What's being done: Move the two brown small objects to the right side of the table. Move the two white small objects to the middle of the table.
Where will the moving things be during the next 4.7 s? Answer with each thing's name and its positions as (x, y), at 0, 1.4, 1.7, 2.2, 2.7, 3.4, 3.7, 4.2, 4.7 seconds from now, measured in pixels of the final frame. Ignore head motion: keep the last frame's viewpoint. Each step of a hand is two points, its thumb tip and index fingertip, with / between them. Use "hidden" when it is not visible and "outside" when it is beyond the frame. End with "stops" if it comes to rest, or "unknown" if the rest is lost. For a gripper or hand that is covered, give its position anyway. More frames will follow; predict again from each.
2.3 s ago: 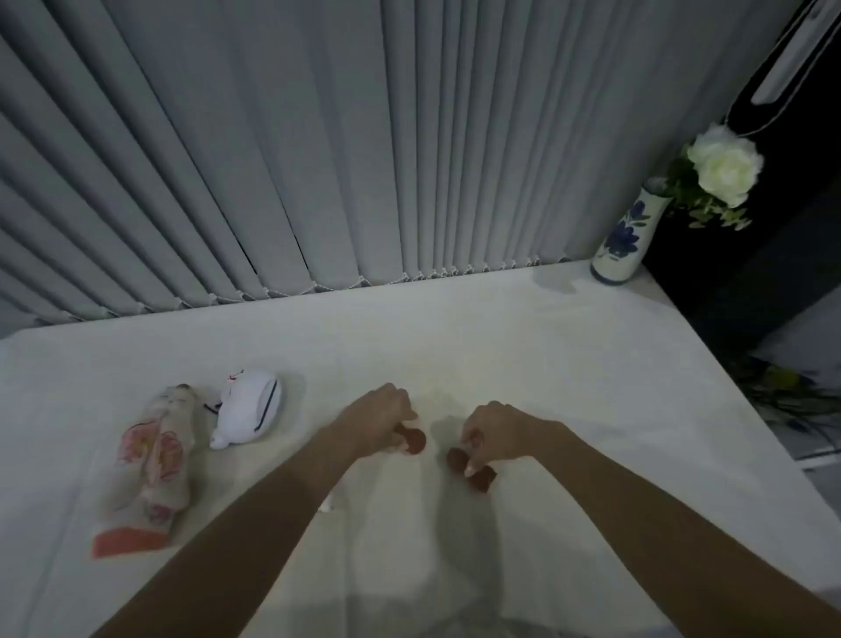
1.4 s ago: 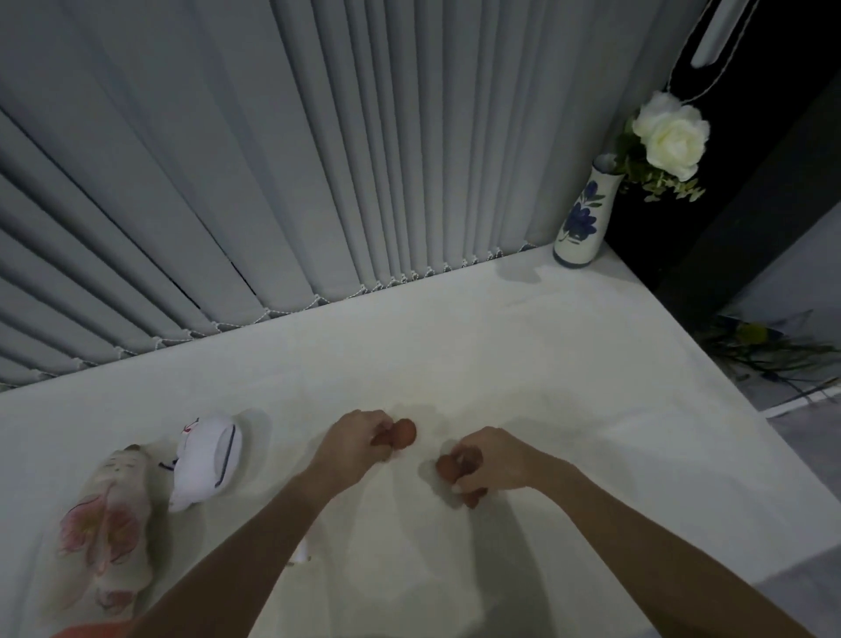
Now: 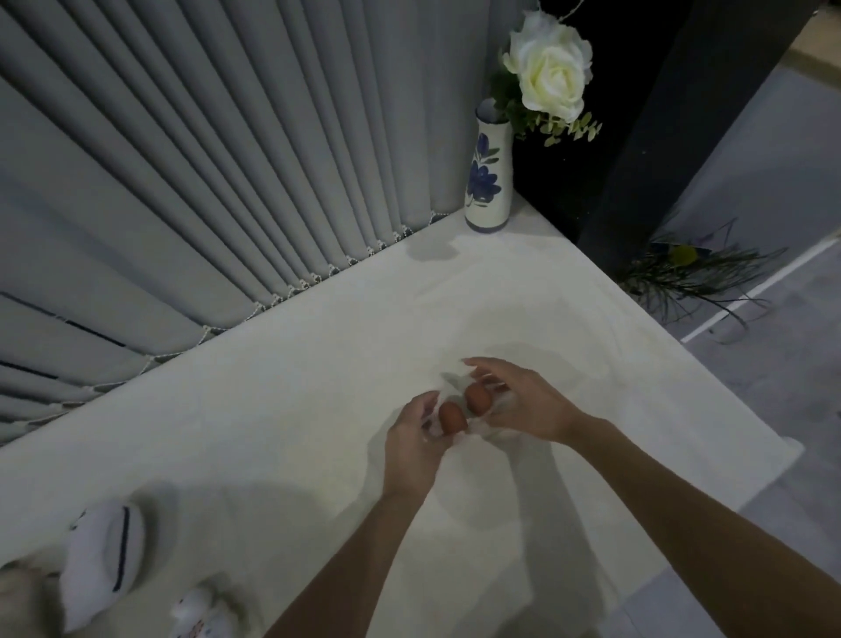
white ceramic animal with purple cord: (101, 559) (103, 555) (128, 537) (228, 499) (331, 490) (338, 489) (332, 489) (324, 488) (324, 488)
small white ceramic animal: (204, 616) outside outside (330, 504) (382, 456) (388, 464) (387, 462) (335, 519) (335, 519)
pink kimono doll figurine: (24, 602) (24, 602) (24, 602) (24, 602) (24, 602) (24, 602) (24, 602) (24, 602) outside
left hand: (453, 437)/(439, 398) (103, 540)/(91, 602) (144, 536)/(120, 557) (242, 540)/(196, 518) (323, 524)/(310, 483) (323, 517)/(316, 467) (321, 519)/(317, 462) (195, 571)/(137, 500) outside
right hand: (478, 423)/(461, 365) outside/(167, 632) outside (356, 512)/(322, 484) (406, 447)/(387, 430) (416, 442)/(387, 432) (417, 443)/(387, 430) (194, 575)/(153, 500) outside

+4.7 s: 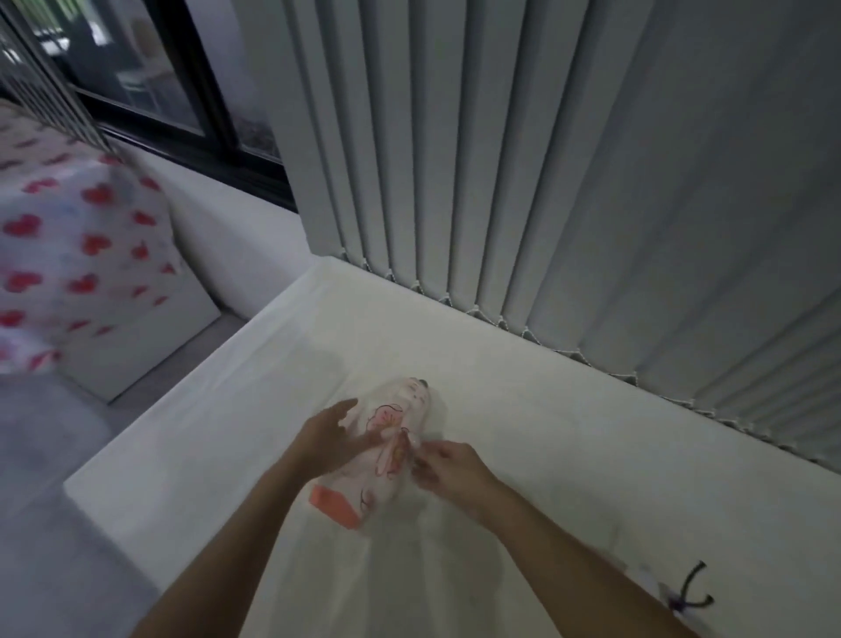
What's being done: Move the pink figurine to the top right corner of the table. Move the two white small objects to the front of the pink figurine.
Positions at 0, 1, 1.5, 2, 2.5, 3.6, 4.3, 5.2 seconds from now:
white ceramic animal with purple cord: (664, 599) (664, 599) (664, 599) (664, 599) (664, 599) (664, 599) (664, 599) (753, 577)
pink kimono doll figurine: (376, 447) (560, 484) (578, 530) (576, 526) (722, 440) outside outside outside
left hand: (389, 432)/(363, 404) (552, 565)/(569, 466) (554, 590)/(586, 506) (562, 610)/(568, 527) (683, 509)/(712, 428) outside (799, 630)/(787, 508) (745, 600)/(759, 552)
right hand: (406, 442)/(405, 459) (551, 542)/(590, 502) (572, 583)/(614, 546) (572, 584)/(608, 532) (718, 498)/(766, 451) outside outside outside

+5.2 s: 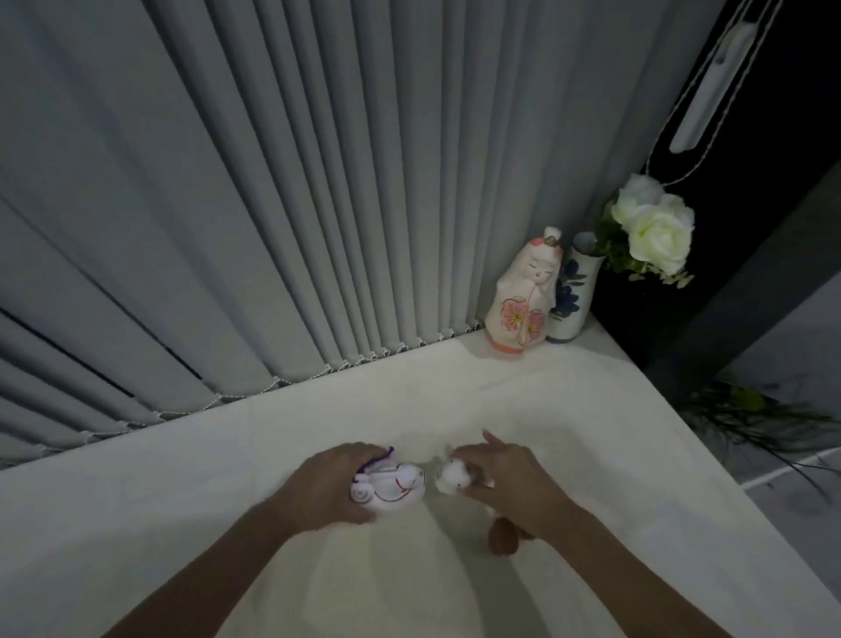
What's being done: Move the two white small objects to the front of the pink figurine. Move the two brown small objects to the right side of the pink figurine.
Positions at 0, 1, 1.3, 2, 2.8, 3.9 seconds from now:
small brown wooden piece: (502, 537) (502, 537) (502, 537) (502, 537) (562, 402) (583, 351)
small brown wooden piece: (535, 519) (535, 519) (535, 519) (535, 519) (601, 393) (610, 355)
white ceramic animal with purple cord: (388, 485) (460, 360) (458, 357) (450, 357) stops
small white ceramic animal: (457, 478) (507, 372) (512, 369) stops
left hand: (381, 514)/(389, 460) (444, 381)/(459, 341) (440, 377)/(454, 329) (497, 577)/(495, 505) (561, 415)/(571, 396) (579, 363)/(578, 345)
right hand: (463, 483)/(452, 460) (509, 373)/(504, 355) (509, 377)/(506, 340) (539, 552)/(528, 483) (593, 403)/(592, 382) (603, 367)/(611, 338)

